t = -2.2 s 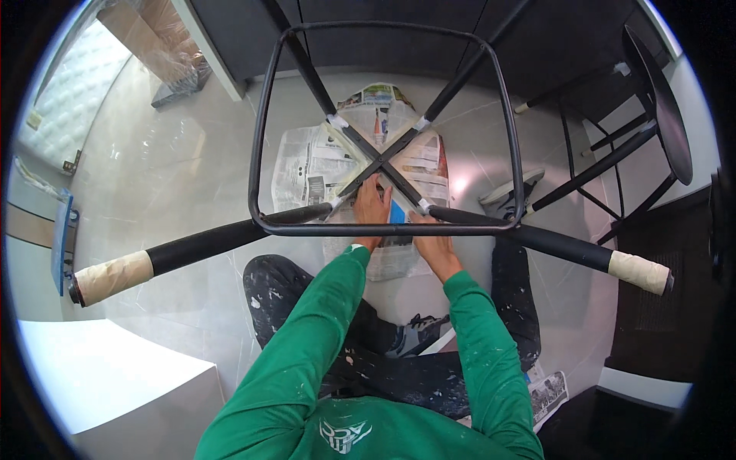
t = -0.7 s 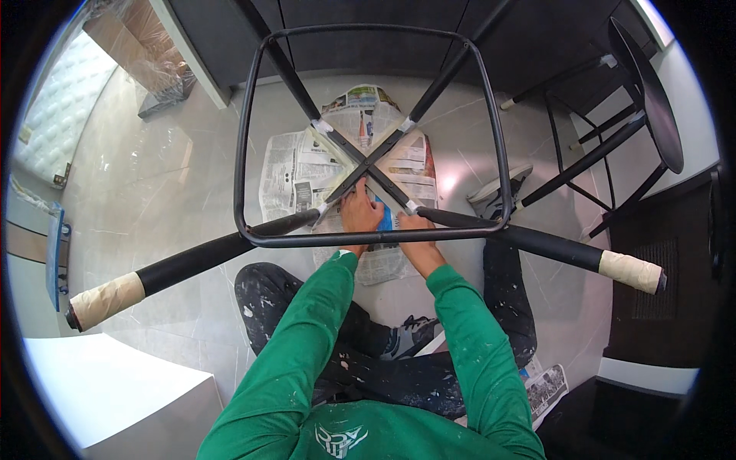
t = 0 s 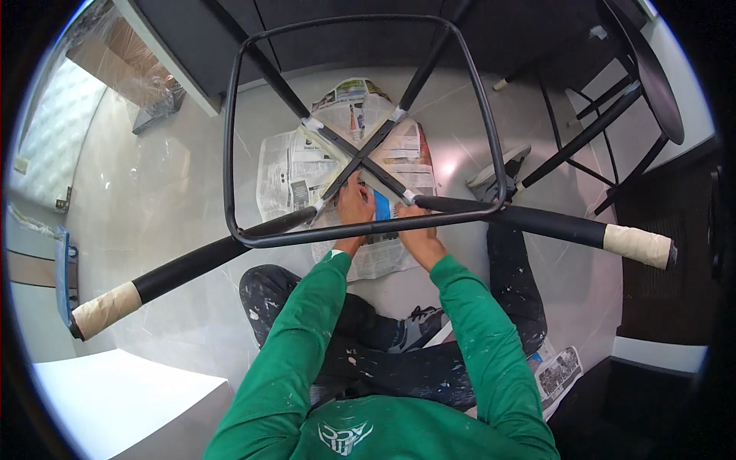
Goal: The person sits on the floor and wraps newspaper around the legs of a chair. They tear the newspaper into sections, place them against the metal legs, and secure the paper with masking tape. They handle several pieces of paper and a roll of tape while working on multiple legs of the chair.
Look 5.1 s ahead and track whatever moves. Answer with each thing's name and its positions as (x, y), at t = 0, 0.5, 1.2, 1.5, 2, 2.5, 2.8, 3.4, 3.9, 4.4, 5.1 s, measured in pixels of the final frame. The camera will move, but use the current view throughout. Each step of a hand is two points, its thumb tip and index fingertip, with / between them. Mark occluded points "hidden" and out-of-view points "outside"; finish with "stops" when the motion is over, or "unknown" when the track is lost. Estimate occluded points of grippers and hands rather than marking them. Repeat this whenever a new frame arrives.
left hand: (369, 191)/(360, 169) (370, 192)/(361, 172) (370, 192)/(361, 175) (370, 193)/(361, 174) (369, 193)/(360, 168) (369, 193)/(363, 170) (372, 193)/(372, 181) (378, 199)/(372, 178) (382, 207)/(370, 175) (384, 227)/(382, 192) (393, 234)/(390, 193)
right hand: (402, 216)/(403, 210) (399, 211)/(402, 211) (396, 209)/(400, 212) (394, 209)/(399, 212) (396, 211)/(398, 213) (395, 211)/(399, 214) (396, 210)/(399, 213) (392, 211)/(396, 214) (389, 211)/(396, 215) (383, 209)/(386, 202) (425, 226)/(425, 219)

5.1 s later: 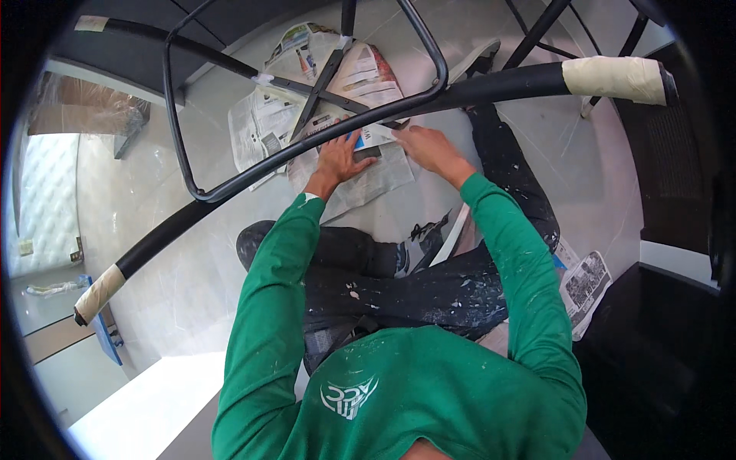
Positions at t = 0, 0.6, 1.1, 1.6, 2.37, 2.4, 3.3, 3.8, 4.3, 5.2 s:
newspaper sheet with blue patch: (361, 170) (361, 170) (342, 163) (339, 167) (339, 165) (337, 163) (339, 161) (339, 161) (343, 155) (341, 152)
left hand: (373, 159)/(358, 121) (373, 161)/(357, 123) (391, 137)/(357, 116) (395, 138)/(362, 115) (388, 133)/(365, 115) (385, 133)/(367, 116) (394, 136)/(392, 134) (390, 145)/(397, 137) (391, 149)/(401, 125) (369, 147)/(372, 137)
right hand: (399, 143)/(398, 136) (402, 147)/(397, 141) (396, 142)/(401, 139) (395, 138)/(402, 135) (397, 138)/(401, 138) (397, 137)/(402, 137) (400, 141)/(402, 141) (418, 152)/(417, 145) (390, 137)/(393, 138) (393, 132)/(394, 134)

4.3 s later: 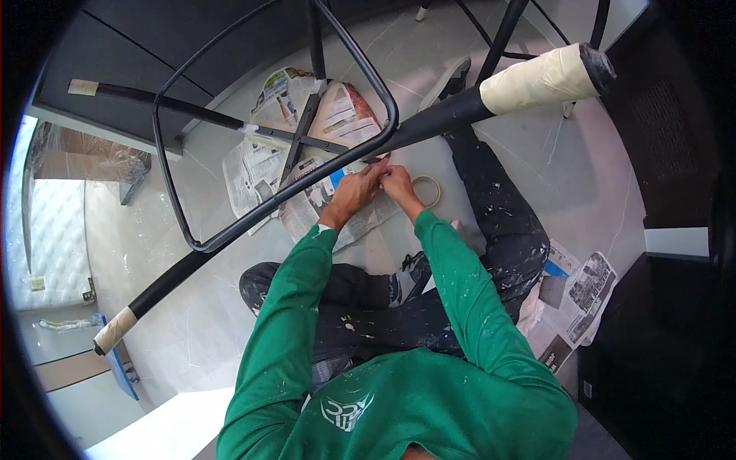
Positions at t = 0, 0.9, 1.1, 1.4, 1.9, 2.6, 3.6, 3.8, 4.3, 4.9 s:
newspaper sheet with blue patch: (329, 197) (328, 193) (320, 202) (318, 210) (326, 200) (331, 200) (315, 210) (322, 212) (325, 219) (311, 213)
left hand: (373, 185)/(379, 161) (352, 186)/(354, 176) (353, 186)/(355, 176) (355, 184)/(358, 175) (336, 201)/(328, 191) (281, 211)/(272, 204) (300, 215)/(297, 212) (298, 216)/(297, 212) (320, 215)/(310, 190) (325, 225)/(307, 193)
right hand: (374, 173)/(377, 173) (376, 167)/(378, 169) (368, 166)/(368, 168) (368, 163)/(370, 163) (366, 167)/(366, 168) (385, 153)/(386, 150) (324, 187)/(319, 181) (325, 187)/(315, 172) (329, 194)/(317, 164) (324, 195)/(307, 178)

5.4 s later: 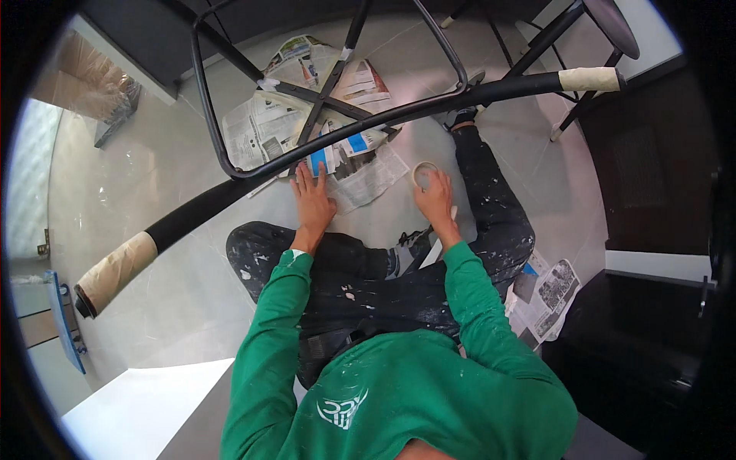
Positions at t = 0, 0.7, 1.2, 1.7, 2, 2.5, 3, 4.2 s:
masking tape roll: (425, 176) (335, 157) (317, 166) (311, 169) (304, 178) (286, 196) (295, 178) hidden
newspaper sheet with blue patch: (350, 168) (326, 177) stops
left hand: (326, 198)/(318, 163) (328, 179)/(313, 158) (322, 174)/(308, 157) (319, 173)/(310, 164) (305, 177)/(308, 187) (285, 175)/(286, 180) (305, 178)/(299, 186) (313, 180)/(309, 172)
right hand: (419, 186)/(418, 174) (342, 157)/(340, 154) (329, 136)/(327, 135) (322, 130)/(327, 128) (332, 113)/(335, 113) (325, 108)/(330, 109) (329, 116)/(334, 116) (333, 112)/(332, 113)

